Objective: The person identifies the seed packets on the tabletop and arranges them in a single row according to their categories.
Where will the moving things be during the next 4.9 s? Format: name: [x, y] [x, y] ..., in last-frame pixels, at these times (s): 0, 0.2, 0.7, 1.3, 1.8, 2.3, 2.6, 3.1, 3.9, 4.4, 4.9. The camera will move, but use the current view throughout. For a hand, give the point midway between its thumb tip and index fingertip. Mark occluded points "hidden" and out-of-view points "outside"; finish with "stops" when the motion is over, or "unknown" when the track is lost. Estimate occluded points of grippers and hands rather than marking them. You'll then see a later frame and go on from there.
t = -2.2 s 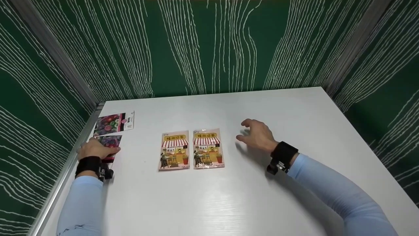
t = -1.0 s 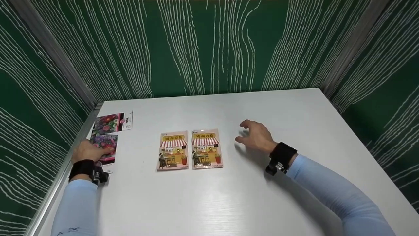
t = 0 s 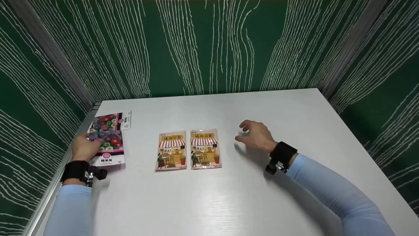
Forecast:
colorful flower seed packet: [107, 147] [109, 144] [117, 137] [132, 127] [150, 127] [169, 128] [179, 129] [193, 130] [213, 134] [226, 135] [233, 139]
left hand: [103, 136] [104, 134] [112, 125] [129, 115] [147, 113] [169, 114] [179, 115] [194, 115] [213, 118] [223, 121] [231, 131]
right hand: [247, 132] [247, 131] [246, 130] [245, 129] [242, 129] [241, 129] [236, 129] [230, 128] [231, 127] [243, 127] [250, 130]

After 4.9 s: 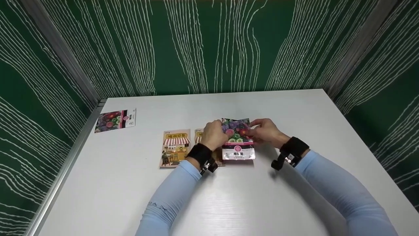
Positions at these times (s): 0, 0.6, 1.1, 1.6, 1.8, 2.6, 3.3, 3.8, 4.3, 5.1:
colorful flower seed packet: [237, 138] [243, 143] stops
left hand: [235, 130] [240, 133] [241, 135] [240, 136] [240, 137] [219, 124] [182, 108] [150, 106] [138, 113] [143, 123]

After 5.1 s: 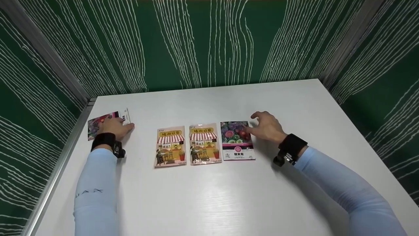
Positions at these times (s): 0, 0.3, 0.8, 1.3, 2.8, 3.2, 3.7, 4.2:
colorful flower seed packet: [109, 123] [112, 126] [112, 127] [111, 129] [120, 116] [131, 111] [147, 110] [163, 108]
left hand: [136, 121] [133, 125] [116, 126] [115, 128] [116, 117] [125, 111] [141, 108] [157, 105]
right hand: [257, 122] [257, 123] [257, 123] [256, 123] [256, 122] [255, 117] [253, 116] [251, 116]

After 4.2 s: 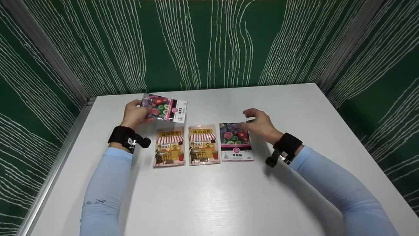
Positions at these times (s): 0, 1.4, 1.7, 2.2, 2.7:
colorful flower seed packet: [164, 108] [209, 125] [217, 133] [223, 130] [226, 129]
left hand: [157, 105] [207, 113] [216, 117] [217, 113] [223, 123]
right hand: [249, 118] [236, 120] [232, 125] [239, 125] [243, 126]

